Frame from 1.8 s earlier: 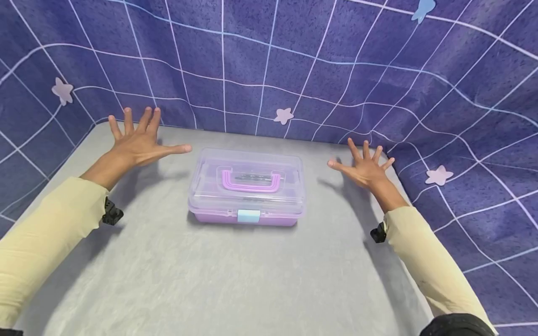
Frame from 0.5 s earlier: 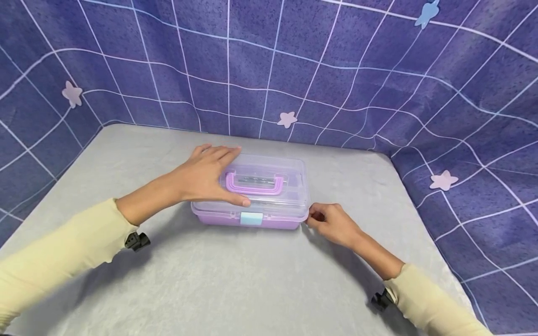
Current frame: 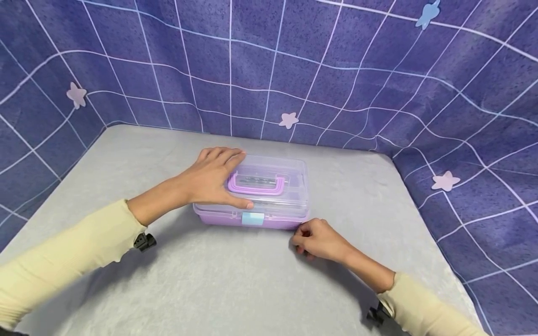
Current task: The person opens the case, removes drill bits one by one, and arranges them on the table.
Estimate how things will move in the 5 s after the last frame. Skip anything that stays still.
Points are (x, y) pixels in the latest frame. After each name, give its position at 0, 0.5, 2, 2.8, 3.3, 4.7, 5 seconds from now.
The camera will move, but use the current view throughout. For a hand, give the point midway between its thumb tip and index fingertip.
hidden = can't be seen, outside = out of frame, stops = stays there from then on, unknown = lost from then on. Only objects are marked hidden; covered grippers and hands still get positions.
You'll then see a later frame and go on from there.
left hand: (243, 178) (243, 179) (243, 179) (243, 179) (241, 178) (202, 181) (200, 181)
right hand: (289, 245) (264, 234) (253, 224) (252, 225) (256, 229) (304, 193) (302, 190)

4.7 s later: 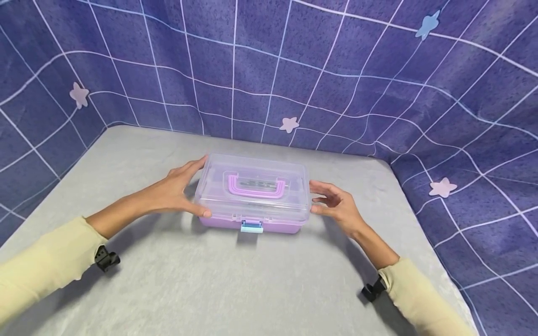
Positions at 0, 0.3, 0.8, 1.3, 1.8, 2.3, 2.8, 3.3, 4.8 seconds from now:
purple plastic case with clear lid: (252, 195) (253, 195) (253, 193) (254, 191) (254, 191) (254, 188) (254, 184) stops
left hand: (203, 183) (202, 183) (201, 175) (204, 165) (200, 158) (203, 138) (207, 123) (208, 120) (205, 136)
right hand: (304, 196) (303, 194) (303, 186) (304, 174) (306, 167) (310, 163) (307, 149) stops

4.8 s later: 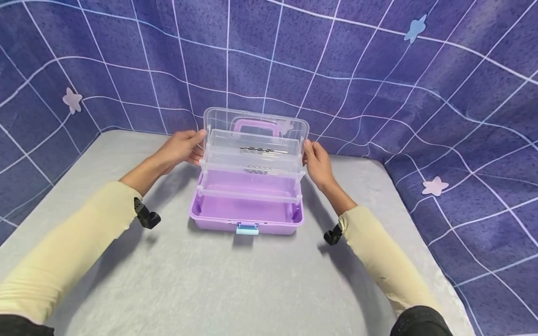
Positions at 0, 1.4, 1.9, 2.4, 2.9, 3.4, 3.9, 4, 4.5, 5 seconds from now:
metal twist drill bit: (264, 150) (264, 150) (264, 150) (264, 150) (264, 150) (264, 150) (264, 150) (264, 150) (266, 132) (267, 133)
left hand: (200, 140) (201, 159) (201, 159) (202, 156) (202, 156) (207, 182) (211, 186) stops
right hand: (299, 147) (290, 161) (289, 161) (291, 161) (296, 149) (293, 134) (283, 130) (281, 130) (276, 132) (278, 135)

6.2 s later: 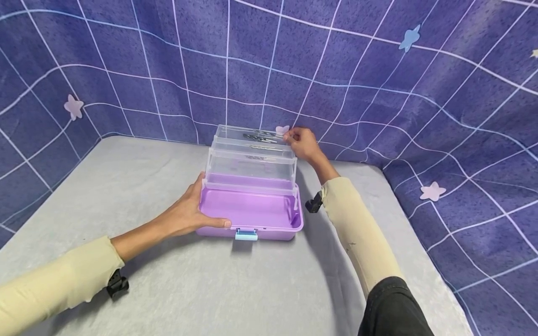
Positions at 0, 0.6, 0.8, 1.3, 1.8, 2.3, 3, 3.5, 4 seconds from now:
metal twist drill bit: (270, 136) (278, 134) (286, 133) (307, 136) (319, 149) (321, 165) (322, 170) stops
right hand: (280, 138) (290, 138) (296, 137) (316, 139) (328, 152) (330, 168) (330, 172) (331, 171) (319, 155)

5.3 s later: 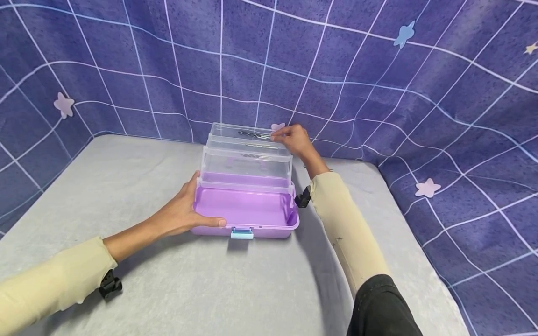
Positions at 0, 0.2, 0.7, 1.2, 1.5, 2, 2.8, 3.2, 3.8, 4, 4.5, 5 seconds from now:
metal twist drill bit: (256, 134) (257, 135) (259, 134) (263, 130) (271, 130) (284, 132) (304, 135) (312, 140) (315, 161) (317, 168) (319, 172) (319, 172)
right hand: (266, 137) (266, 138) (270, 137) (276, 135) (281, 135) (294, 136) (313, 139) (322, 145) (325, 164) (327, 169) (329, 173) (328, 174)

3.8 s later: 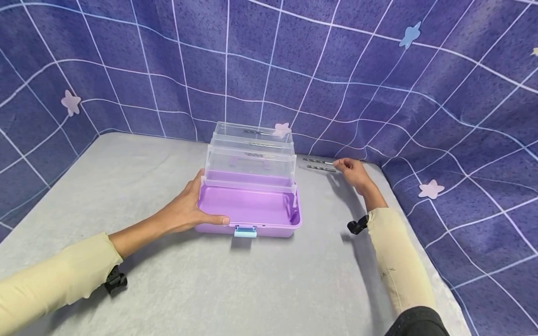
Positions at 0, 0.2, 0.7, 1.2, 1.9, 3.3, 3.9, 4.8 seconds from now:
metal twist drill bit: (319, 161) (320, 168) (322, 172) stops
right hand: (329, 164) (330, 169) (333, 173) (331, 174) (333, 169) (285, 134) (265, 133) (267, 136)

